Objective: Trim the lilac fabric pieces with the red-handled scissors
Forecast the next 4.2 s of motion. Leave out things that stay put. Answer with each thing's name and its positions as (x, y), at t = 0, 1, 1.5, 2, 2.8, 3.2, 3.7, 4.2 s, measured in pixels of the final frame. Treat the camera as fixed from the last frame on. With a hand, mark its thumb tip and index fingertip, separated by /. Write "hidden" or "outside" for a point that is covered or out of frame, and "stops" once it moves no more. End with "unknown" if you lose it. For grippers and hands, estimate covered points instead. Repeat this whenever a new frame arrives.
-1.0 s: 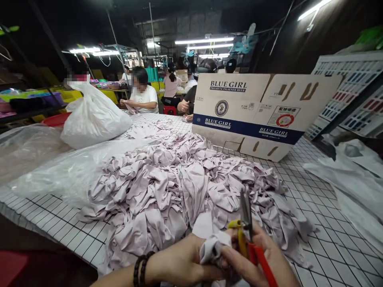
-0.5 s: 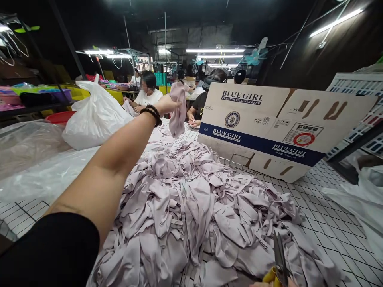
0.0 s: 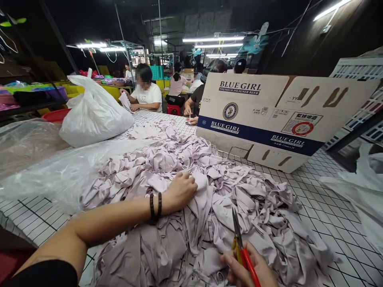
red-handled scissors: (241, 247) (264, 267) outside outside outside outside outside (227, 231)
lilac fabric piece: (199, 203) (216, 261) outside (220, 272) outside outside outside outside
left hand: (198, 194)/(193, 195) (187, 222)/(191, 223) outside (200, 240)/(203, 240) (213, 258)/(214, 254) outside outside outside
right hand: (222, 247)/(230, 253) (247, 257)/(266, 262) (254, 277)/(263, 278) outside outside outside outside (221, 239)/(232, 233)

